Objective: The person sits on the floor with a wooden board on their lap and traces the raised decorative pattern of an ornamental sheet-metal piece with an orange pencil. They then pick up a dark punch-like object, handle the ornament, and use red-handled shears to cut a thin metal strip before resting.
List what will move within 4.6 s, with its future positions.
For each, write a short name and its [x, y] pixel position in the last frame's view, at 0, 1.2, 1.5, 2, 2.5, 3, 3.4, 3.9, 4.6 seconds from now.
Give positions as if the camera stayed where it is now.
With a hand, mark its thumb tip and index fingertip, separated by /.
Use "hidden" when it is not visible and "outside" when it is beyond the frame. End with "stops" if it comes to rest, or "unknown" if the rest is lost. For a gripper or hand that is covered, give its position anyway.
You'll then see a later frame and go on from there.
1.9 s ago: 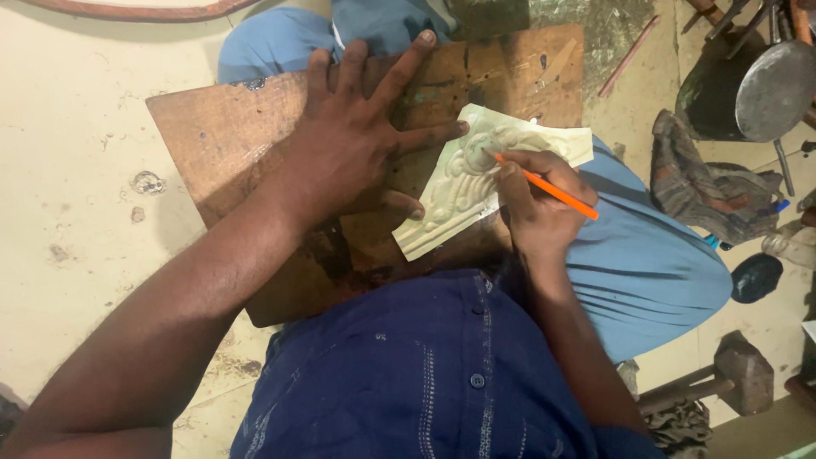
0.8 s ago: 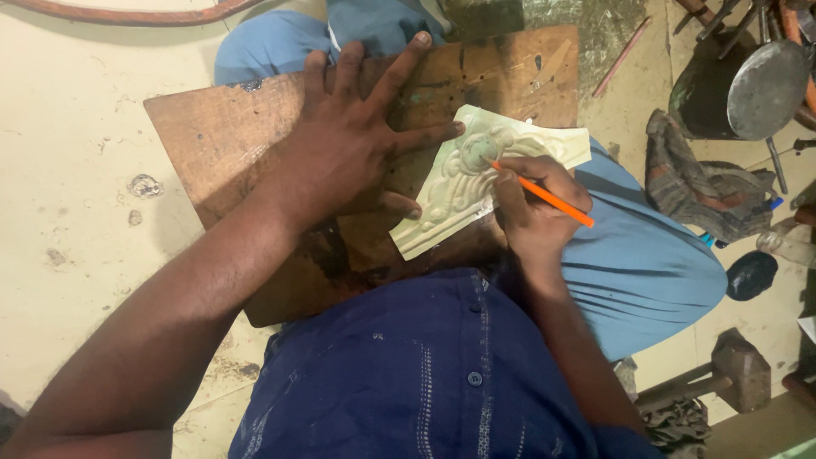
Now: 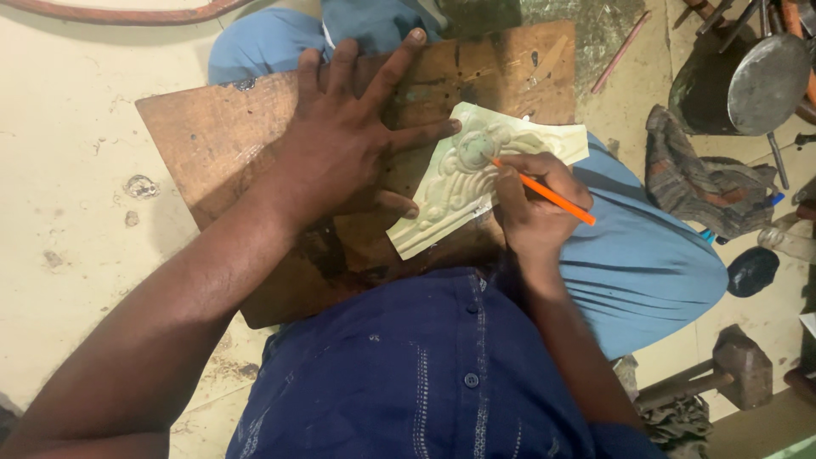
embossed triangular sheet-metal ornament: [467, 176] [473, 60] [438, 86] [413, 128] [437, 115] [428, 77] outside outside outside
orange pencil: [541, 189] [575, 85] [557, 110] [537, 154] [606, 130] [585, 144] [545, 118] [550, 112] [536, 115]
left hand: [404, 217]/[453, 125] [389, 124]/outside [356, 151]/[417, 7] [329, 186]/[385, 31] [356, 192]/[348, 73] [323, 149]/[323, 16] outside outside outside
right hand: [503, 166]/[506, 160] [523, 57]/[522, 47] [516, 78]/[510, 73] [497, 125]/[493, 113] [562, 95]/[582, 67] [555, 113]/[579, 105] [508, 87]/[530, 80] [510, 84]/[537, 78] [496, 87]/[518, 82]

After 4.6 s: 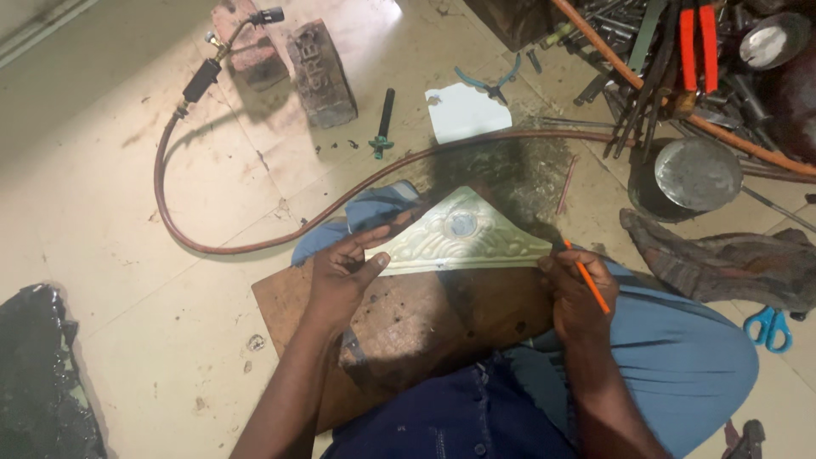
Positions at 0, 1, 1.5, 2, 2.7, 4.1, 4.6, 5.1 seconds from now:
embossed triangular sheet-metal ornament: [459, 238] [470, 287] [479, 292] [486, 296] [480, 304] [460, 303] stops
orange pencil: [585, 274] [615, 275] [691, 287] [698, 321] [539, 281] [519, 283] [520, 291] [520, 294]
left hand: [388, 259]/[387, 231] [421, 299]/[427, 277] [438, 302]/[446, 278] [449, 304]/[461, 273] [449, 293]/[446, 279] [433, 293]/[422, 283] [431, 297]/[434, 277] [432, 296]/[431, 277]
right hand: [548, 263]/[563, 256] [577, 263]/[594, 259] [670, 260]/[665, 236] [676, 302]/[667, 291] [527, 281]/[525, 273] [501, 286]/[502, 280] [504, 295]/[504, 290] [504, 297]/[502, 291]

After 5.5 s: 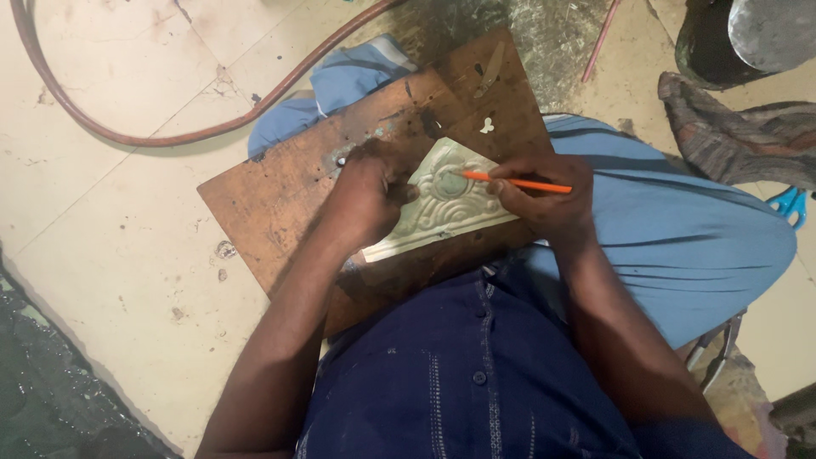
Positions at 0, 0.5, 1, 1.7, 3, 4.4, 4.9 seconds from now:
embossed triangular sheet-metal ornament: [447, 203] [446, 204] [445, 206] [442, 207] [449, 214] [508, 207] [519, 219]
orange pencil: [513, 181] [515, 190] [516, 198] [511, 192] [560, 186] [595, 216] [587, 230]
left hand: [415, 193]/[415, 176] [411, 196]/[412, 179] [410, 194]/[422, 169] [410, 199]/[408, 182] [414, 204]/[424, 186] [475, 269]/[497, 151] [492, 288]/[495, 177]
right hand: [495, 184]/[497, 173] [499, 192]/[497, 185] [498, 200]/[498, 194] [497, 197]/[497, 189] [555, 189]/[547, 174] [565, 205]/[558, 192] [557, 216]/[555, 207]

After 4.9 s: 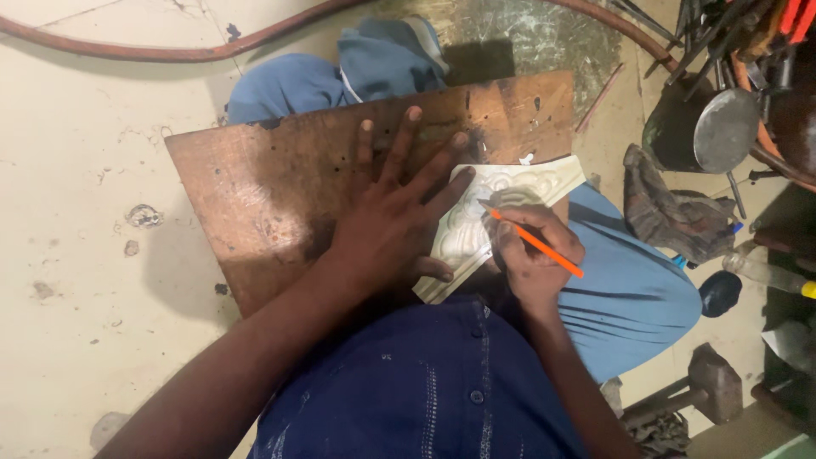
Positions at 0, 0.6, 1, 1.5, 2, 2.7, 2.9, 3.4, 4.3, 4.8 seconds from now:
orange pencil: [533, 240] [529, 230] [529, 226] [529, 227] [530, 227] [544, 226] [531, 230] stops
left hand: [440, 281]/[469, 173] [444, 279]/[468, 168] [444, 273]/[467, 164] [443, 274]/[467, 165] [441, 274]/[464, 164] [441, 270]/[465, 159] stops
right hand: [509, 222]/[510, 214] [505, 211]/[506, 204] [504, 208]/[503, 201] [504, 208]/[503, 199] [507, 209]/[504, 202] [519, 209]/[515, 199] [504, 215]/[506, 206] [506, 212]/[506, 205] [504, 217]/[504, 209] [500, 216]/[498, 208]

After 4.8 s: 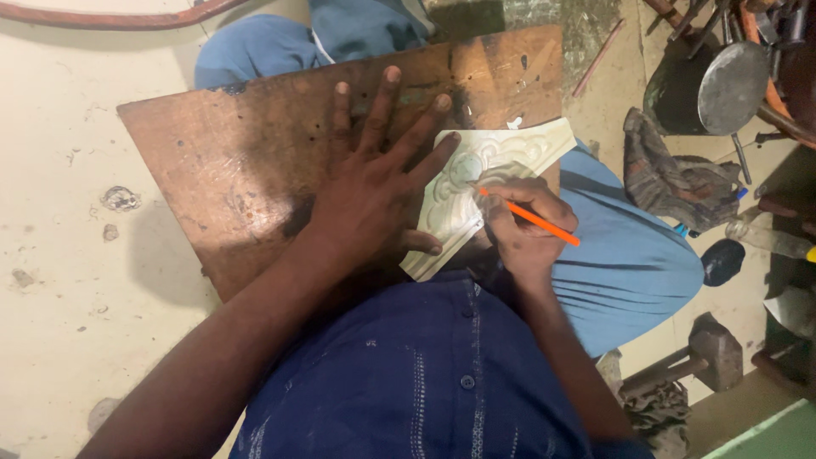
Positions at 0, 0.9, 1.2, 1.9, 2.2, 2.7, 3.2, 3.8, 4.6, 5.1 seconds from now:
orange pencil: [525, 214] [517, 214] [524, 213] [527, 211] [528, 191] [532, 191] [530, 192] [530, 192] [531, 197] [538, 192]
right hand: [497, 199]/[495, 190] [483, 197]/[486, 188] [494, 198]/[494, 188] [494, 198]/[492, 188] [504, 176]/[499, 166] [506, 177]/[504, 169] [505, 177]/[502, 169] [504, 177]/[501, 172] [504, 182]/[502, 174] [513, 179]/[508, 173]

